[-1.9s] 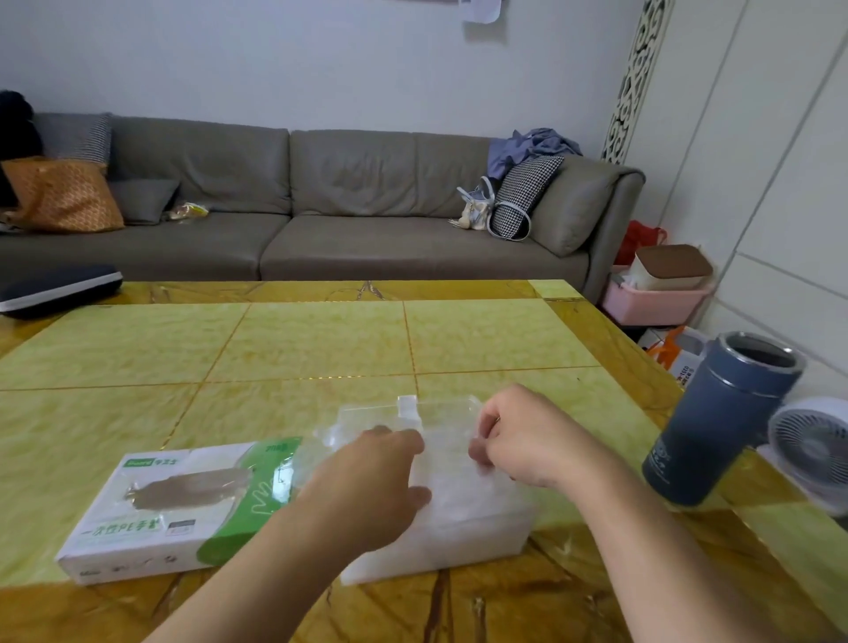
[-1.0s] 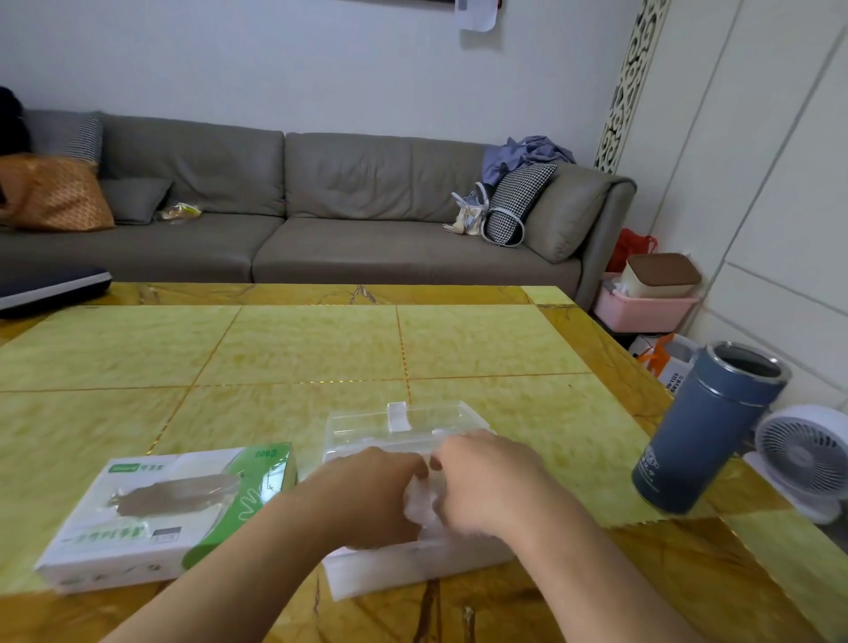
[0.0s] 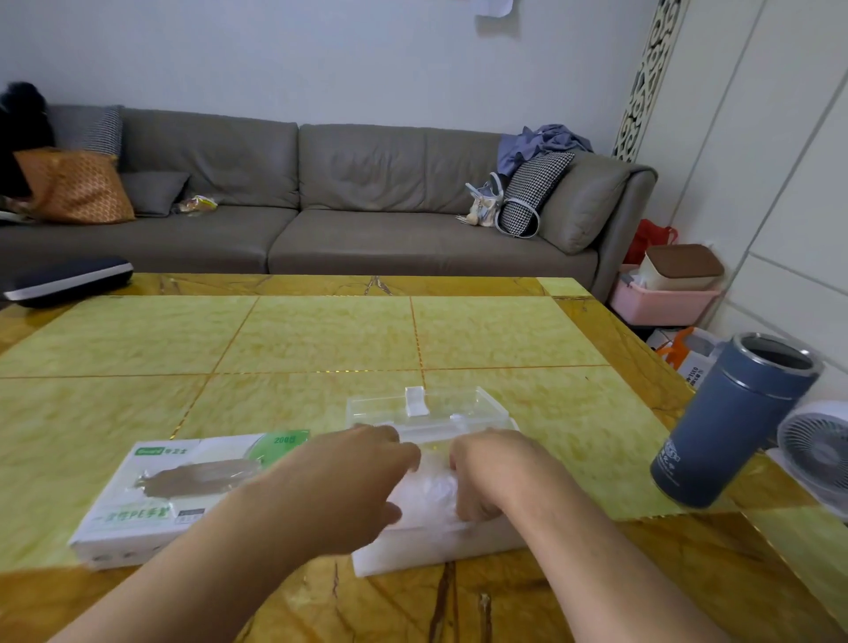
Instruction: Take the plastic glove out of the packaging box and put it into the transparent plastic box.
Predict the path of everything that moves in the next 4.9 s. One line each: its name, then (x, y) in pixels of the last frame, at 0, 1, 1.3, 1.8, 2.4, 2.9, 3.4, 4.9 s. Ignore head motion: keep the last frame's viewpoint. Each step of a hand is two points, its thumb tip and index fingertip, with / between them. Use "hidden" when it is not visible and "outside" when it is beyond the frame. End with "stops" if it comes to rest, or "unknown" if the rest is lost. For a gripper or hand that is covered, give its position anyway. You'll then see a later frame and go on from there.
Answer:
clear plastic glove: hidden hidden hidden (238, 485) (175, 459) (179, 372) (231, 364) (457, 452)
left hand: (402, 495)/(420, 456) (242, 427)/(235, 454) (222, 487)/(217, 522) (234, 475)/(192, 520) (195, 420)/(178, 388) (148, 380)/(150, 383) (225, 397)/(234, 431) (444, 457)/(446, 435)
right hand: (478, 508)/(475, 498) (448, 445)/(451, 433) (285, 541)/(234, 478) (287, 582)/(250, 498) (277, 577)/(246, 490) (275, 571)/(255, 496) (221, 441)/(249, 415) (484, 429)/(493, 448)

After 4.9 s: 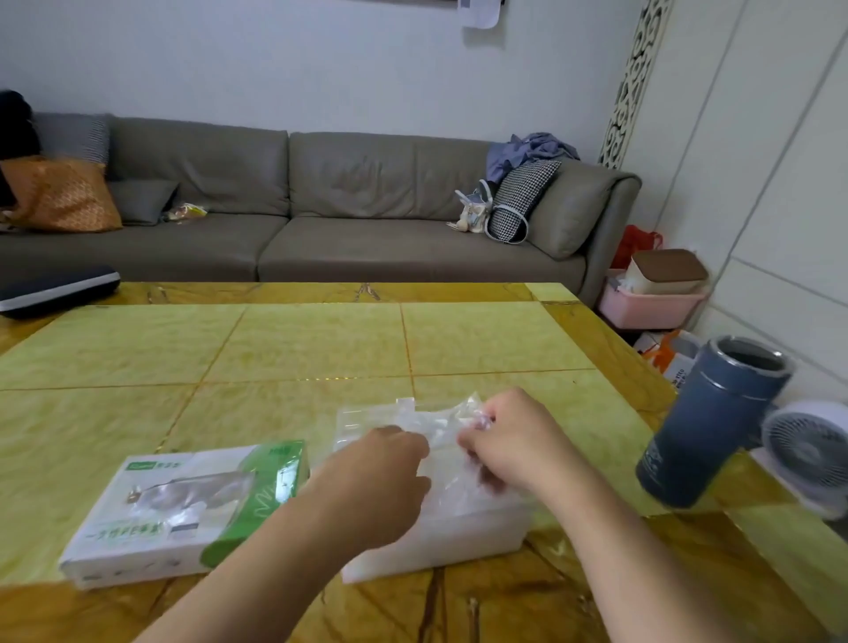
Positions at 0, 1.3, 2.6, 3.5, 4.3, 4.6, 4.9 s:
clear plastic glove: (445, 457) (451, 511) hidden hidden hidden hidden hidden
clear plastic glove: hidden hidden (207, 497) (253, 445) (306, 437) (310, 449) (320, 462)
left hand: (432, 463)/(435, 441) (397, 521)/(403, 504) (200, 491)/(192, 497) (188, 386)/(268, 418) (218, 404)/(224, 419) (272, 434)/(301, 459) (291, 470)/(286, 452)
right hand: (471, 434)/(481, 453) (477, 524)/(478, 500) (318, 500)/(281, 475) (277, 430)/(273, 448) (341, 419)/(358, 404) (325, 430)/(349, 401) (338, 417)/(350, 414)

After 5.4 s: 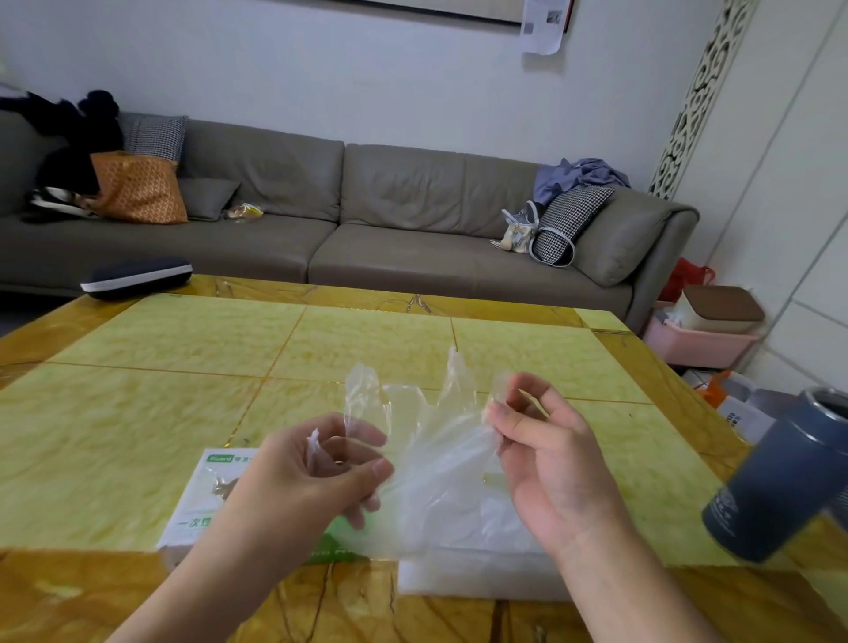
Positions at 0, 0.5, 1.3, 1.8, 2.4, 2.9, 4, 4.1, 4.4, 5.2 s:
clear plastic glove: (424, 457) (372, 414) (512, 505) (526, 513) (493, 523) (480, 535) hidden hidden hidden hidden
clear plastic glove: hidden hidden hidden hidden hidden hidden hidden hidden (303, 489) (295, 398)
left hand: (388, 471)/(381, 451) (369, 415)/(370, 426) (473, 497)/(494, 490) (505, 540)/(510, 479) (464, 533)/(503, 495) (440, 512)/(492, 490) (292, 463)/(307, 468) (253, 492)/(264, 505) (275, 507)/(277, 529) (245, 377)/(247, 364)
right hand: (486, 415)/(506, 379) (407, 477)/(391, 442) (558, 471)/(552, 494) (595, 476)/(584, 480) (540, 544)/(528, 508) (525, 558)/(509, 523) (452, 485)/(411, 441) (384, 544)/(337, 470) outside/(325, 579) (314, 567)/(298, 483)

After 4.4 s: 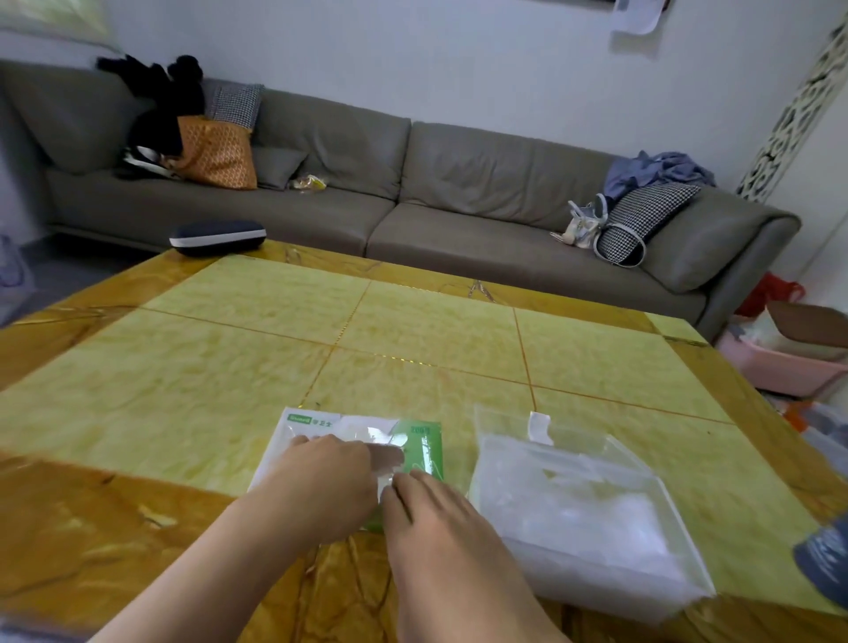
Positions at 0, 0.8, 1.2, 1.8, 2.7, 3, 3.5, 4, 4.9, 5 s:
clear plastic glove: (382, 460) (395, 370) (464, 403) (495, 431) (534, 407) (588, 432) (596, 503) (614, 520) (598, 547) (597, 559)
left hand: (355, 473)/(357, 494) (353, 342)/(351, 330) (449, 406)/(458, 398) (498, 450)/(465, 404) (504, 432)/(517, 421) (574, 448)/(554, 451) (597, 525)/(568, 472) (549, 521)/(568, 495) (605, 496)/(577, 506) (601, 533)/(578, 522)
right hand: (410, 622)/(396, 550) (397, 538)/(383, 453) (481, 424)/(474, 422) (523, 439)/(520, 421) (582, 419)/(585, 419) (632, 428)/(639, 426) (627, 495)/(646, 484) (694, 511)/(683, 494) (606, 556)/(602, 540) (611, 553)/(620, 553)

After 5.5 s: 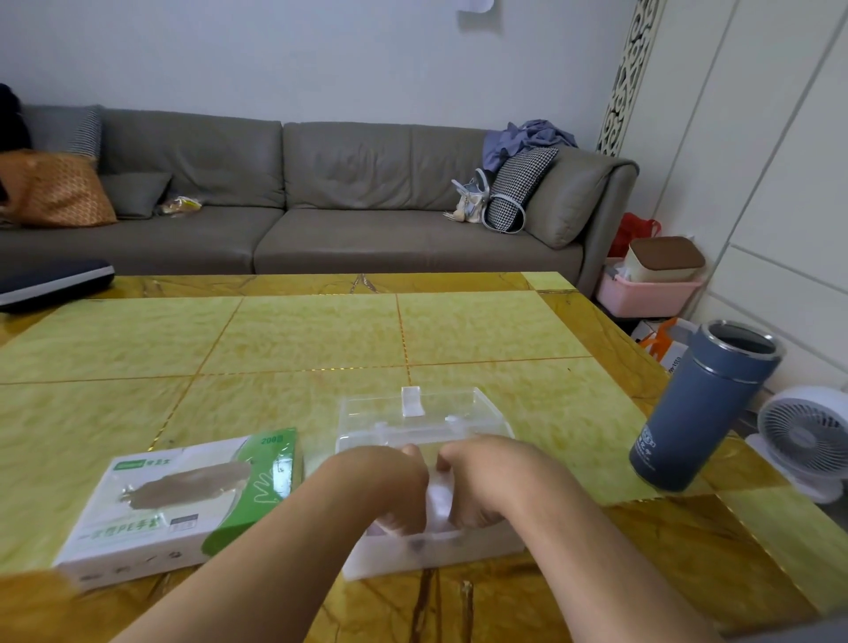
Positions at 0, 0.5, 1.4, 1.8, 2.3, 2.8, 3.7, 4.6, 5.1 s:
clear plastic glove: hidden hidden hidden (211, 481) (202, 380) (264, 423) (355, 419) (305, 377) (285, 399)
clear plastic glove: hidden hidden hidden hidden hidden hidden (231, 465) (207, 451) (207, 451)
left hand: (398, 523)/(406, 438) (402, 518)/(403, 458) (188, 511)/(184, 537) (174, 468)/(189, 483) (148, 404)/(158, 386) (215, 416)/(233, 409) (189, 425)/(196, 441) (219, 407)/(192, 436) (278, 424)/(281, 435)
right hand: (462, 521)/(449, 478) (467, 515)/(459, 490) (248, 587)/(222, 512) (245, 576)/(218, 513) (206, 531)/(185, 460) (306, 410)/(272, 423) (392, 362)/(385, 363) (357, 410)/(365, 408) (314, 423)/(340, 441)

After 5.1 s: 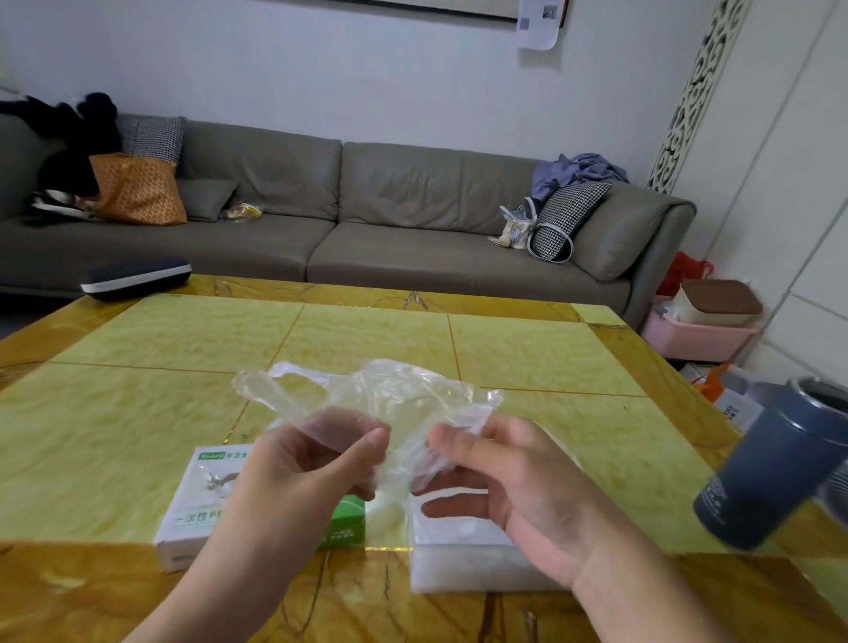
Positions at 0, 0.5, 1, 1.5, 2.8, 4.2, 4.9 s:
clear plastic glove: (391, 411) (388, 424) (441, 430) (525, 469) (497, 516) hidden hidden
clear plastic glove: (290, 452) (290, 452) (290, 452) (290, 452) (290, 452) (290, 452) (324, 399)
left hand: (386, 434)/(386, 445) (411, 475)/(400, 478) (419, 506)/(431, 459) (523, 424)/(504, 461) (473, 539)/(467, 483) (434, 494)/(480, 458) (293, 408)/(310, 418)
right hand: (423, 438)/(429, 457) (431, 443)/(443, 445) (473, 414)/(471, 425) (556, 456)/(555, 465) (522, 547)/(517, 503) (555, 481)/(534, 468) (407, 451)/(397, 480)

